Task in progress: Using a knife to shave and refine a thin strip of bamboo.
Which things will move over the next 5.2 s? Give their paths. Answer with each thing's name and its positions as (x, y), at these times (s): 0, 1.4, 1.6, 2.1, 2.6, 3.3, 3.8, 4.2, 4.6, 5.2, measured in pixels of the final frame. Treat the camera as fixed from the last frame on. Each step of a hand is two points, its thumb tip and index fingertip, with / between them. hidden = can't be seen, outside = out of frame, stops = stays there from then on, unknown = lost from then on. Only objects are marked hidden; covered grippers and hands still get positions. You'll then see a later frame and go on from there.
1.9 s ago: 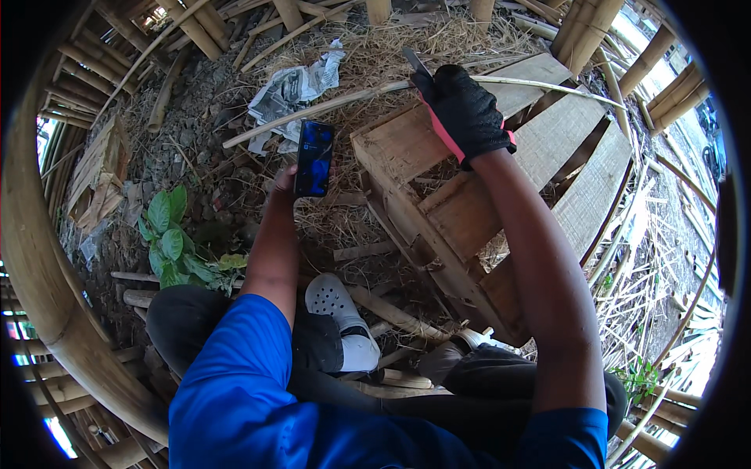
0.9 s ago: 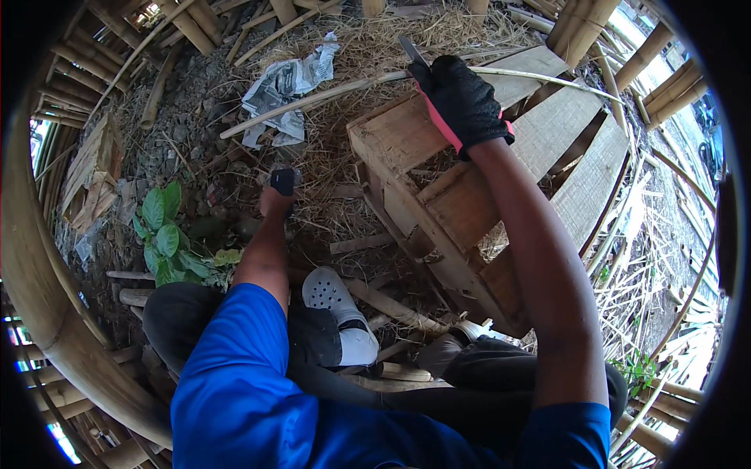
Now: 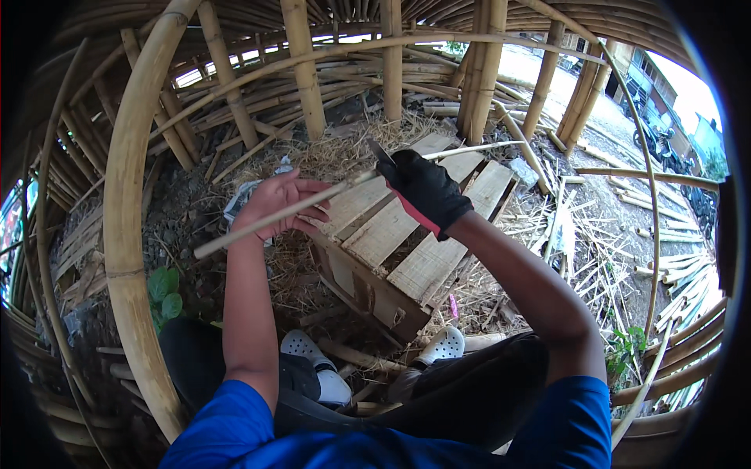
small knife: (383, 157) (415, 278) (425, 290) (458, 226) (436, 235) (444, 237) (463, 230) (462, 230) (460, 231) (455, 231)
thin bamboo strip: (361, 178) (385, 312) (392, 334) (418, 290) (379, 285) (386, 303) (389, 306) (382, 311) (382, 314) (374, 311)
left hand: (297, 165)/(326, 184) (340, 332)/(372, 335) (355, 348)/(371, 355) (326, 368)/(353, 357) (332, 318)/(347, 335) (339, 324)/(359, 344) (349, 326)/(353, 351) (345, 327)/(347, 352) (353, 323)/(358, 347) (341, 324)/(345, 344)
right hand: (384, 162)/(395, 167) (440, 283)/(435, 276) (443, 299)/(434, 297) (471, 252)/(460, 233) (447, 250)/(443, 245) (460, 243)/(457, 243) (467, 234)/(468, 236) (462, 234)/(466, 244) (455, 240)/(463, 249) (448, 238)/(452, 253)

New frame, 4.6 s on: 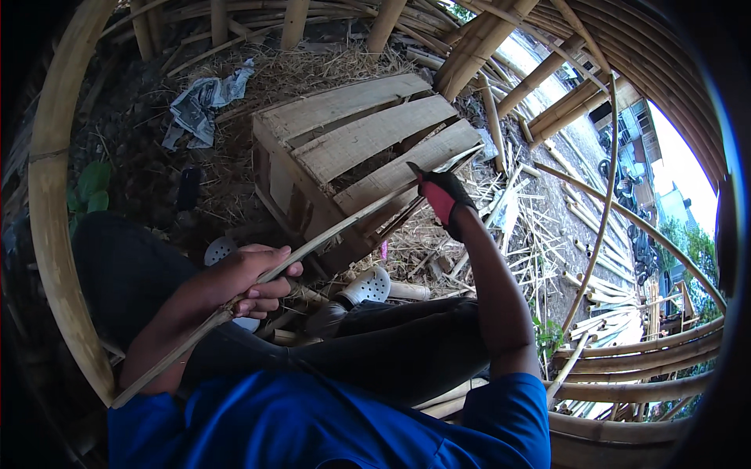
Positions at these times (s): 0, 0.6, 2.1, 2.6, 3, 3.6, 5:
small knife: (417, 171) (413, 170) (387, 185) (423, 172) (373, 187) (378, 180) (419, 163)
thin bamboo strip: (324, 237) (317, 231) (316, 242) (323, 236) (314, 240) stops
left hand: (289, 241)/(291, 271) (276, 241)/(278, 265) (287, 250)/(285, 283) (287, 250)/(282, 282) (283, 250)/(281, 282) (271, 239)/(275, 264) (275, 245)/(278, 273)
right hand: (410, 179)/(415, 190) (404, 174)/(402, 191) (390, 184)/(395, 203) (411, 178)/(413, 190) (383, 192)/(389, 202) (391, 178)/(394, 201) (430, 156)/(432, 188)

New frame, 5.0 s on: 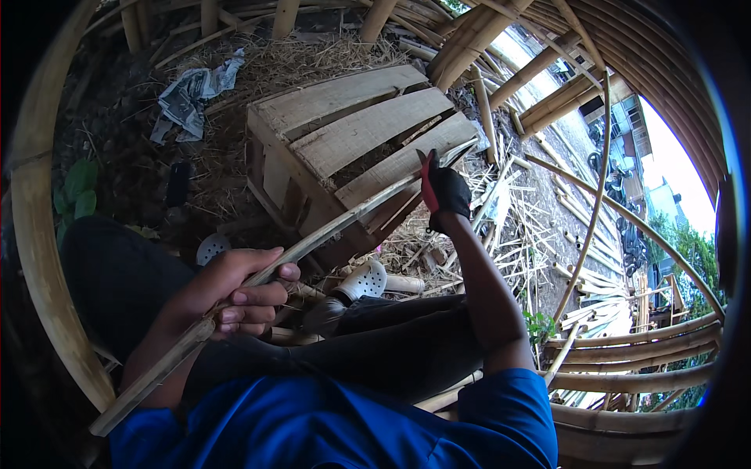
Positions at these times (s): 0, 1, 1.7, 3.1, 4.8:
small knife: (422, 158) (429, 158) (429, 161) (401, 163) (449, 155)
thin bamboo strip: (319, 236) (325, 228) (336, 226) (324, 228) (334, 223)
left hand: (282, 245)/(286, 275) (275, 241)/(279, 268) (280, 239)/(284, 267) (269, 239)/(274, 265) (287, 223)/(306, 258)
right hand: (434, 152)/(434, 184) (436, 153)/(435, 182) (428, 155)/(422, 186) (412, 158)/(412, 191) (451, 176)/(446, 173)

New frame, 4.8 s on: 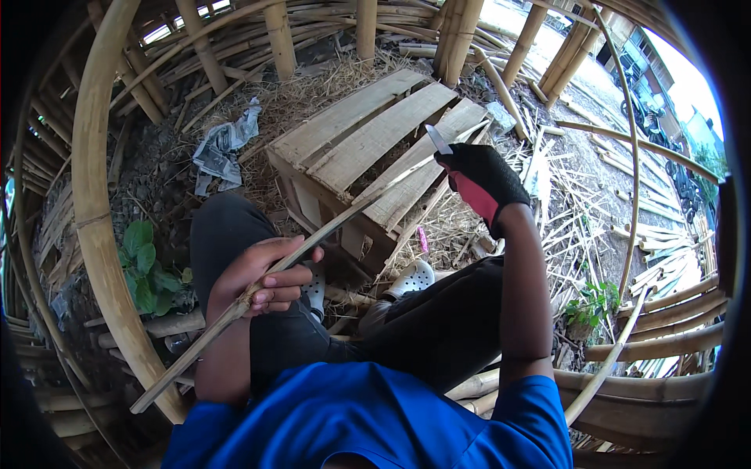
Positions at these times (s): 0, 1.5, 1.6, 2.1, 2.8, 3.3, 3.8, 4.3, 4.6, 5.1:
small knife: (439, 141) (405, 164) (422, 159) (371, 185) (404, 168) (371, 190) (385, 178) (394, 170) (391, 172) (401, 167)
thin bamboo strip: (334, 223) (336, 229) (340, 228) (334, 230) (333, 232) (327, 236) stops
left hand: (297, 231)/(315, 254) (306, 241)/(316, 259) (309, 239)/(319, 257) (310, 238)/(319, 253) (313, 236)/(321, 247) (314, 239)/(322, 251) (313, 235)/(323, 247) (310, 235)/(318, 246) stops
right hand: (445, 159)/(444, 158) (403, 165)/(420, 178) (413, 162)/(429, 177) (373, 175)/(396, 190) (397, 164)/(415, 187) (374, 173)/(396, 199) (381, 169)/(399, 196) (386, 167)/(402, 198) (378, 173)/(397, 202) (389, 164)/(407, 195)

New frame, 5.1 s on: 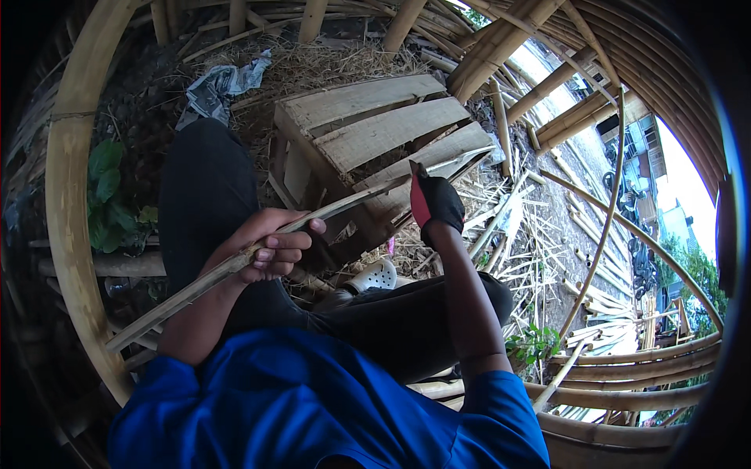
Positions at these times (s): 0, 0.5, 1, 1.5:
small knife: (414, 169) (413, 164) (413, 155) (430, 164)
left hand: (307, 209)/(313, 222) (293, 199)/(299, 211) (295, 203)/(301, 216) (306, 206)/(309, 219)
right hand: (406, 163)/(408, 197) (420, 156)/(422, 186) stops

